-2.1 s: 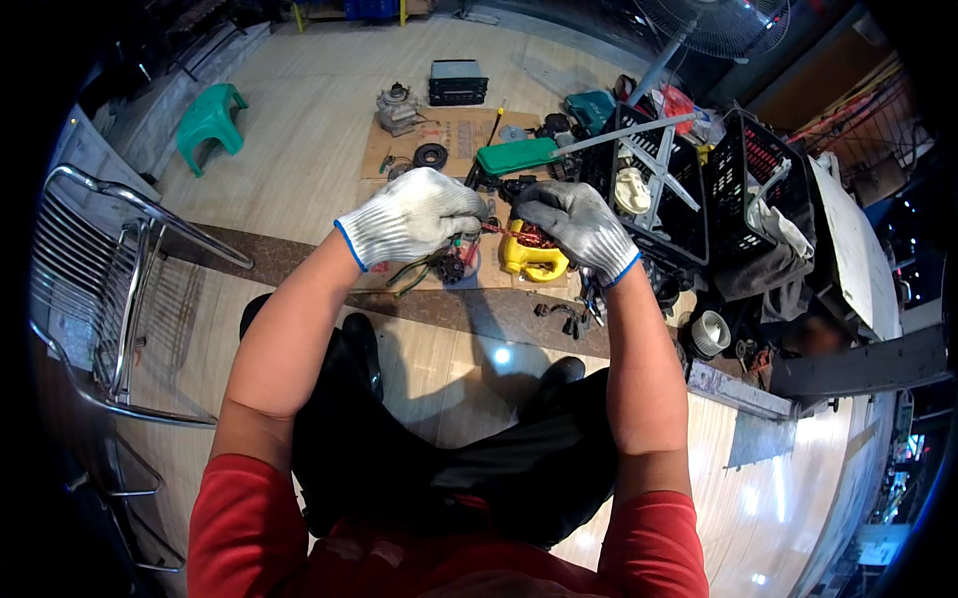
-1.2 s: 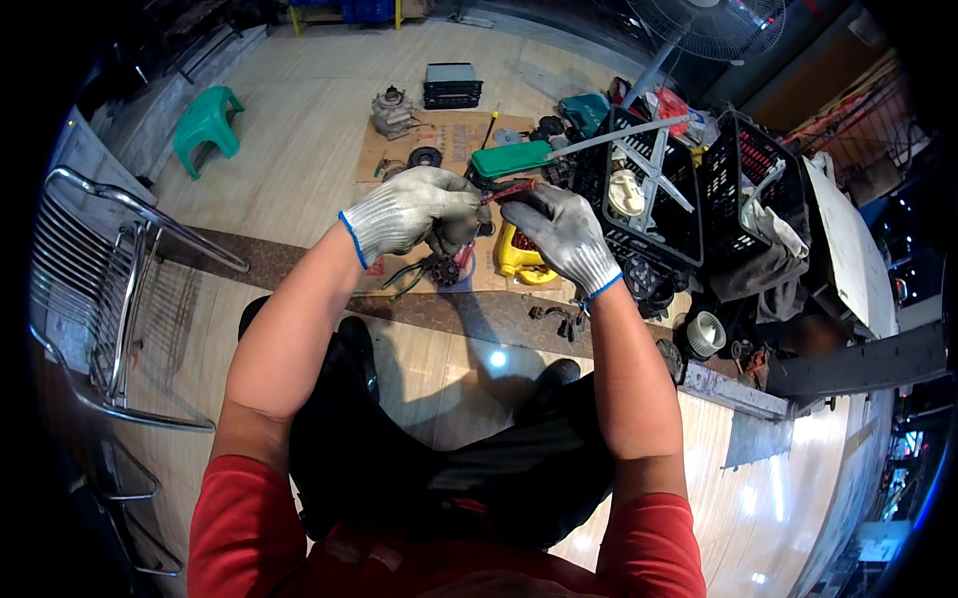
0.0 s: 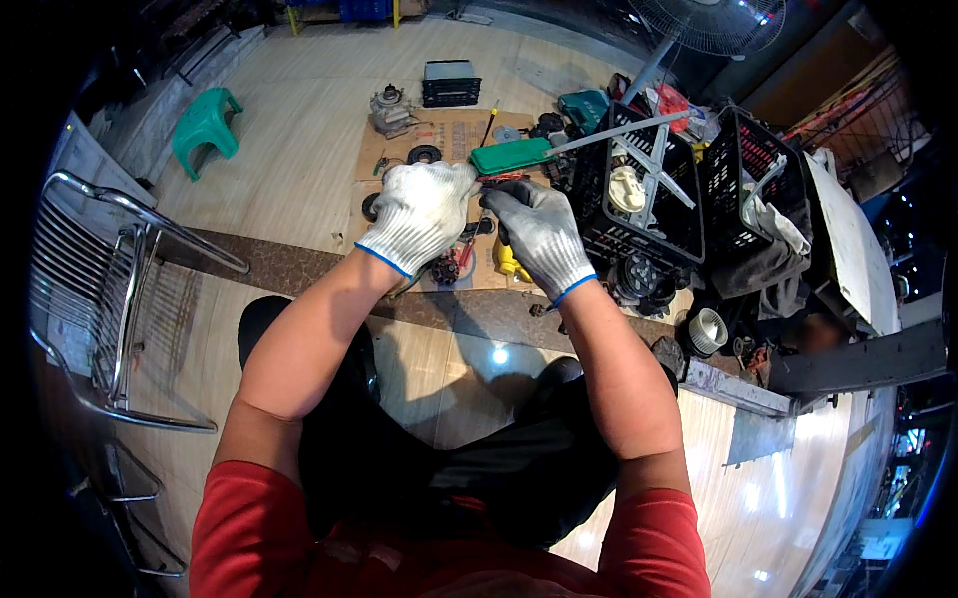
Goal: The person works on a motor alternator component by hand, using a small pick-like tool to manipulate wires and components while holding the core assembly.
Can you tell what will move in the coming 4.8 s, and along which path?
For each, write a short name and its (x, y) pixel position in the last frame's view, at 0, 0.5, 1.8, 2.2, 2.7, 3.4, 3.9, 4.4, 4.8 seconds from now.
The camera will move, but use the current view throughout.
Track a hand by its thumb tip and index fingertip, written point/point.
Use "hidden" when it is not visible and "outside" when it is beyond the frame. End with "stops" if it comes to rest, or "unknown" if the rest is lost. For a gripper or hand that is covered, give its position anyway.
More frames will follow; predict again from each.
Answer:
tape-wrapped copper coil with protruding wire end: (485, 184) (468, 197) (497, 204) (479, 226) (498, 203) (497, 205) (497, 200) (496, 202) (475, 235)
left hand: (472, 185)/(456, 184) (473, 184)/(454, 194) (487, 209)/(483, 197) (483, 224)/(486, 204) (486, 207)/(483, 192) (492, 207)/(483, 203) (487, 202)/(471, 192) (484, 214)/(479, 203) (483, 218)/(477, 217)
right hand: (490, 194)/(487, 199) (515, 212)/(522, 157) (514, 194)/(511, 203) (513, 196)/(517, 190) (519, 192)/(516, 192) (521, 194)/(522, 190) (521, 195)/(519, 199) (526, 188)/(520, 191) (515, 204)/(514, 196)

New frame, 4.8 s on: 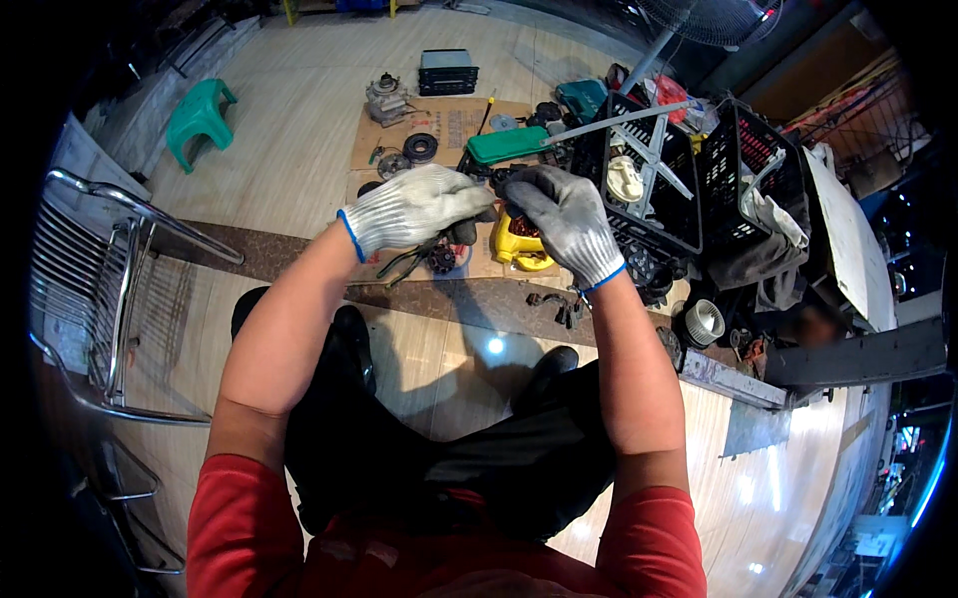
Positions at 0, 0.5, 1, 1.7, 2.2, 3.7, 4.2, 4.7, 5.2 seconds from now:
tape-wrapped copper coil with protruding wire end: (473, 223) (509, 198) (503, 194) (505, 201) (510, 195) (487, 171) (490, 190) (467, 148) (430, 138)
left hand: (482, 206)/(476, 205) (487, 205)/(492, 191) (481, 199)/(479, 187) (488, 203)/(486, 185) (495, 196)/(494, 182) (474, 173)/(460, 169) (471, 185)/(468, 176) (451, 144)/(443, 142) (431, 127)/(420, 123)
right hand: (514, 191)/(513, 183) (519, 183)/(517, 182) (514, 180)/(511, 188) (526, 182)/(517, 187) (526, 179)/(515, 184) (512, 191)/(523, 188) (528, 191)/(519, 181) (491, 187)/(493, 183) (592, 178)/(581, 179)

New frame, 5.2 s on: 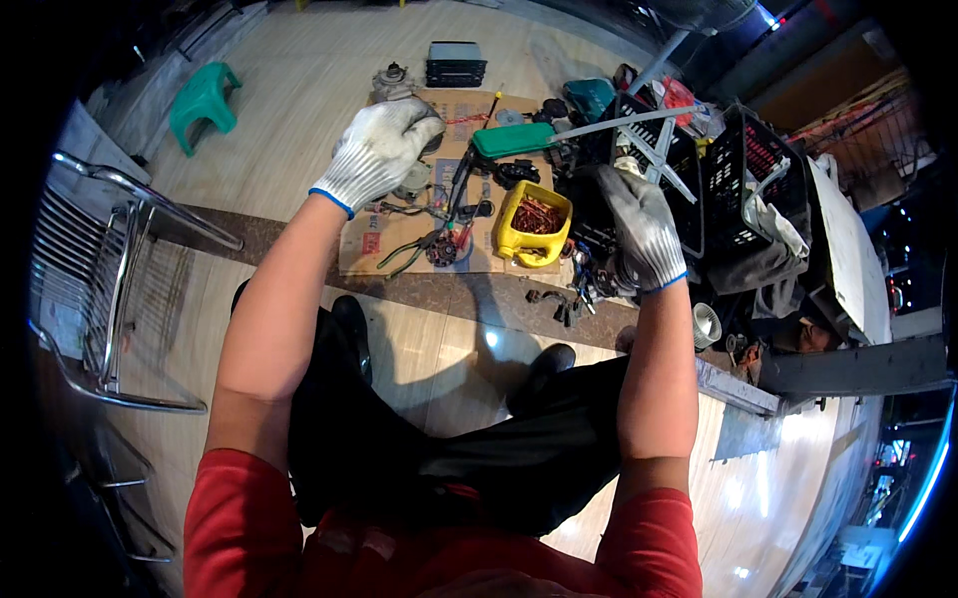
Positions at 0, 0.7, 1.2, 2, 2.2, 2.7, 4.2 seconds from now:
tape-wrapped copper coil with protruding wire end: (437, 132) (507, 162) (479, 229) (473, 204) (488, 208) (475, 181) (485, 155)
left hand: (439, 121)/(428, 116) (492, 163)/(483, 158) (500, 210)/(488, 217) (493, 176)/(493, 198) (504, 186)/(501, 206) (484, 152)/(491, 172) (477, 157)/(462, 160)
right hand: (598, 178)/(587, 179) (523, 180)/(532, 170) (512, 194)/(519, 181) (532, 204)/(547, 156) (518, 202)/(531, 161) (533, 186)/(544, 172) (505, 192)/(512, 190)

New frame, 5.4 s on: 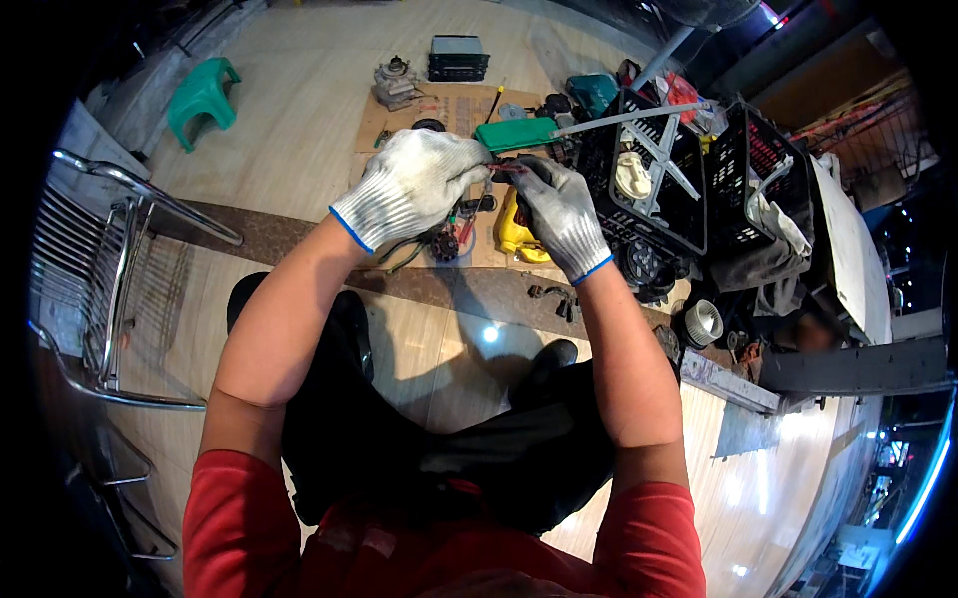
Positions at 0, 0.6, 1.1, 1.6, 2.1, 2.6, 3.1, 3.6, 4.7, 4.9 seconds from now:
tape-wrapped copper coil with protruding wire end: (495, 169) (487, 161) (495, 195) (489, 158) (485, 161) (495, 190) (490, 154) (483, 162) (495, 192) (491, 163)
left hand: (480, 170)/(477, 162) (458, 172)/(452, 163) (457, 195)/(467, 187) (475, 162)/(471, 149) (463, 165)/(453, 161) (459, 191)/(467, 183) (474, 155)/(466, 146) (457, 171)/(452, 165) (472, 197)/(468, 186) (474, 170)/(467, 161)
right hand: (513, 175)/(507, 178) (502, 187)/(508, 180) (523, 171)/(525, 158) (511, 173)/(510, 168) (497, 185)/(505, 180) (520, 168)/(523, 157) (514, 166)/(511, 160) (505, 176)/(512, 172) (525, 172)/(525, 168) (519, 170)/(517, 168)

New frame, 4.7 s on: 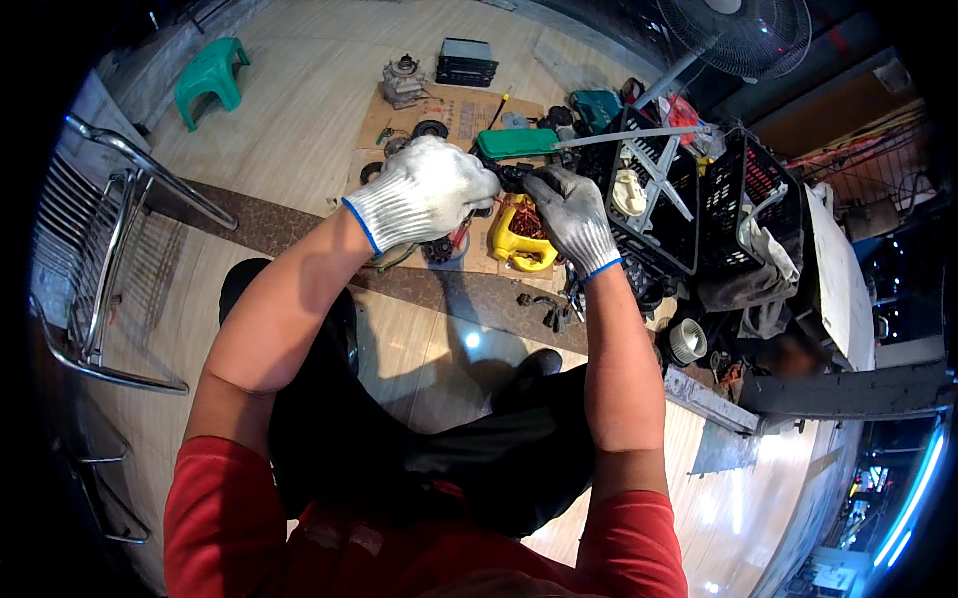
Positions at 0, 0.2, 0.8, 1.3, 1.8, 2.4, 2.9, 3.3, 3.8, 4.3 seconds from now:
tape-wrapped copper coil with protruding wire end: (500, 199) (498, 170) (490, 157) (497, 199) (498, 167) (488, 162) (498, 201) (499, 180) (500, 183) (500, 189)
left hand: (477, 201)/(474, 191) (482, 176)/(475, 166) (472, 165)/(460, 160) (467, 201)/(470, 189) (486, 170)/(479, 161) (464, 167)/(460, 163) (463, 202)/(467, 195) (480, 189)/(474, 179) (487, 188)/(476, 182) (488, 194)/(483, 185)
right hand: (530, 181)/(530, 178) (525, 179)/(522, 177) (512, 182)/(520, 174) (529, 178)/(529, 175) (520, 173)/(510, 178) (515, 181)/(521, 173) (529, 182)/(532, 179) (563, 172)/(559, 174) (519, 188)/(523, 179) (519, 193)/(521, 189)

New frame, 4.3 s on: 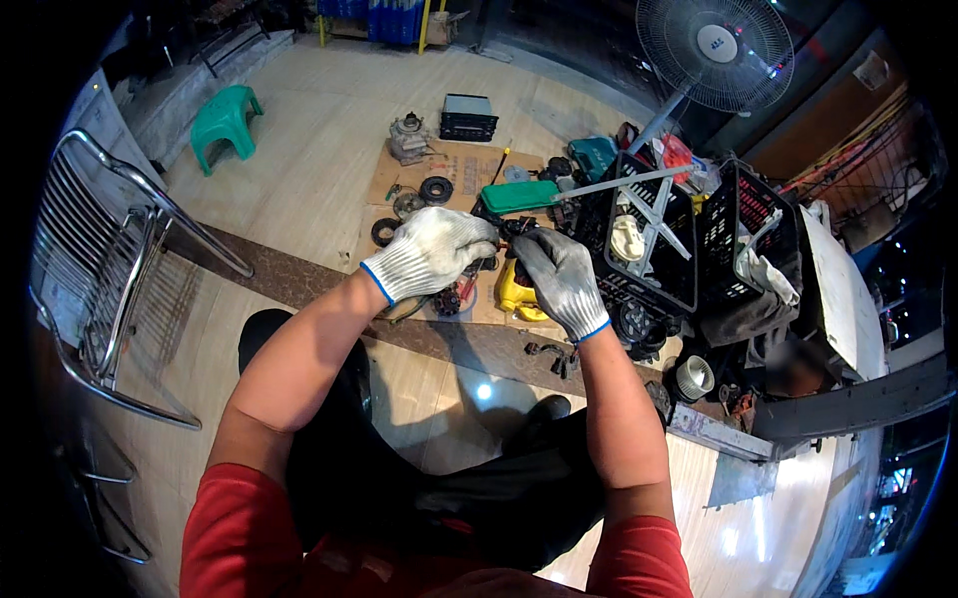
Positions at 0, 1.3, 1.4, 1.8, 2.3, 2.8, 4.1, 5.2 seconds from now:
tape-wrapped copper coil with protruding wire end: (501, 245) (505, 245) (506, 246) (510, 252) (507, 251) (492, 267) (491, 260) (469, 236)
left hand: (491, 250)/(486, 242) (493, 248)/(485, 245) (496, 250)/(484, 244) (502, 256)/(491, 242) (500, 257)/(488, 245) (487, 262)/(495, 254) (485, 246)/(483, 236) (452, 203)/(463, 190)
right hand: (519, 249)/(521, 244) (520, 256)/(527, 235) (522, 253)/(527, 240) (534, 239)/(529, 248) (526, 251)/(525, 246) (527, 247)/(528, 238) (516, 253)/(526, 254) (502, 219)/(515, 229)

